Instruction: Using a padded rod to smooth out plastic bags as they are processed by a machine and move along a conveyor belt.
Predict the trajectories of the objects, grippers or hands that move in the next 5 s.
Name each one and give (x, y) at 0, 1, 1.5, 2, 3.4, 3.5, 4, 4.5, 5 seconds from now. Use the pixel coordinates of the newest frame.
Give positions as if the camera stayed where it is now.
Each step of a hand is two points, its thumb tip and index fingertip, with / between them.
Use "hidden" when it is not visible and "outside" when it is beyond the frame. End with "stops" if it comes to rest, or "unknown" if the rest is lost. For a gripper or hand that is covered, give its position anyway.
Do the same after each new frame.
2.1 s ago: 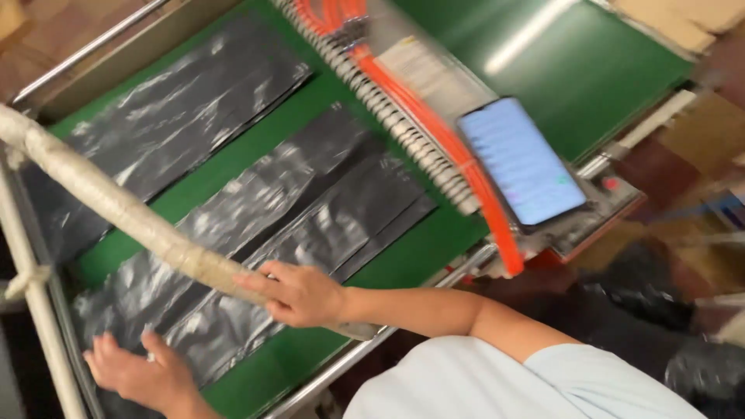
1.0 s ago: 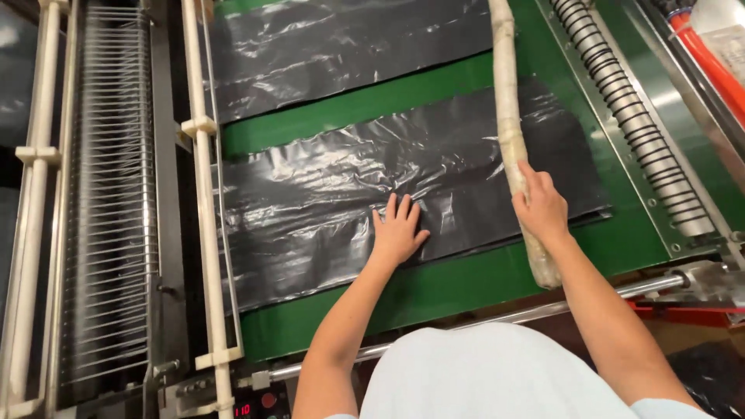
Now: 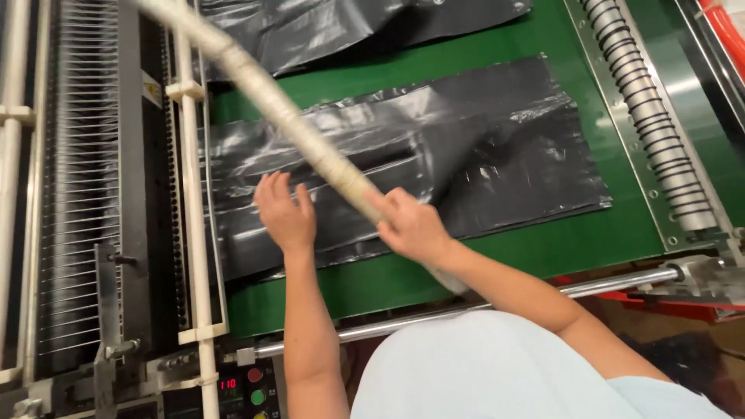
long cream padded rod: (279, 111) (413, 81) (236, 143) (468, 84) (333, 87) (404, 71) (494, 75) (346, 91) (310, 83)
left hand: (300, 184)/(287, 173) (346, 187)/(331, 167) (277, 183)/(249, 168) (374, 200)/(358, 173) (326, 187)/(305, 168) (351, 193)/(332, 169) (409, 240)/(403, 200) (342, 188)/(332, 170) (310, 187)/(289, 170)
right hand: (382, 221)/(367, 192) (443, 192)/(441, 156) (345, 240)/(326, 209) (480, 166)/(481, 132) (400, 197)/(391, 168) (441, 176)/(437, 143) (497, 172)/(502, 140) (397, 204)/(394, 168) (393, 203)/(381, 172)

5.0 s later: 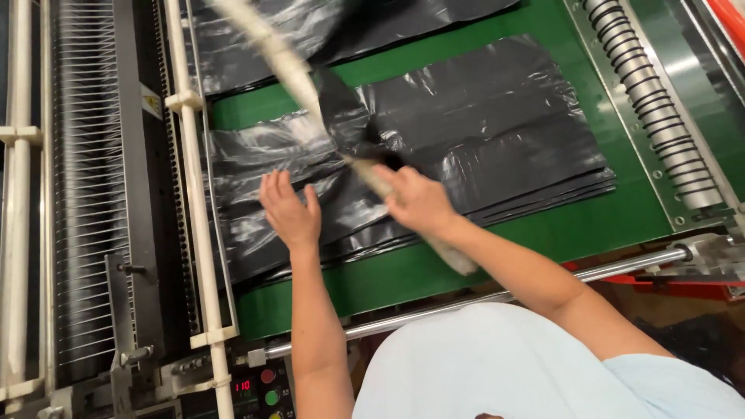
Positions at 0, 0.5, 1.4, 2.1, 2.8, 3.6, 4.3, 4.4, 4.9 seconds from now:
long cream padded rod: (302, 87) (504, 65) (253, 116) (480, 55) (344, 86) (444, 74) (489, 58) (486, 56) (303, 110)
left hand: (309, 189)/(287, 174) (415, 228)/(401, 192) (261, 189)/(255, 180) (381, 202)/(361, 177) (302, 187)/(279, 167) (349, 196)/(327, 175) (372, 203)/(358, 184) (368, 199)/(356, 182) (291, 184)/(271, 176)
right hand: (390, 200)/(377, 171) (509, 164)/(513, 128) (360, 236)/(343, 201) (498, 154)/(498, 121) (412, 203)/(399, 163) (470, 166)/(469, 133) (504, 137)/(509, 106) (503, 139)/(508, 109) (385, 221)/(371, 189)

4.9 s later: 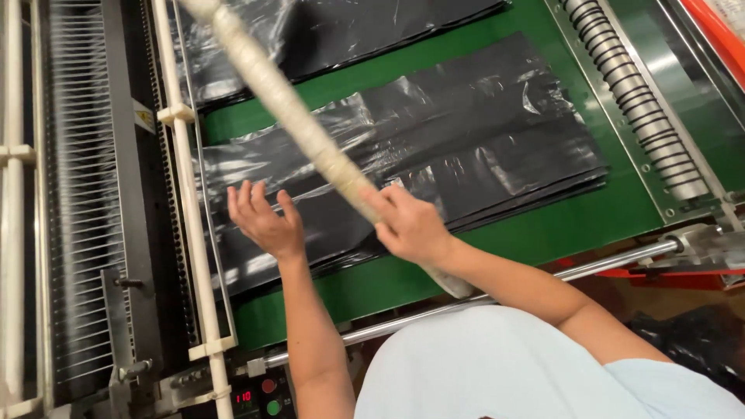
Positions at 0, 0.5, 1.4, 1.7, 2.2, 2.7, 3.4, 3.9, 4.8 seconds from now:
long cream padded rod: (293, 116) (469, 77) (254, 130) (263, 128) (385, 99) (333, 109) (238, 144) (230, 149) (499, 54)
left hand: (285, 190)/(265, 182) (364, 204)/(343, 181) (297, 191)/(275, 177) (298, 193)/(280, 177) (323, 195)/(314, 177) (327, 192)/(320, 179) (286, 195)/(276, 190) (277, 188)/(269, 191) (395, 211)/(378, 193)
right hand: (380, 222)/(365, 191) (476, 166)/(476, 134) (353, 231)/(330, 200) (360, 229)/(338, 198) (428, 196)/(419, 163) (411, 216)/(398, 188) (364, 245)/(342, 217) (349, 248)/(324, 220) (477, 161)/(487, 127)

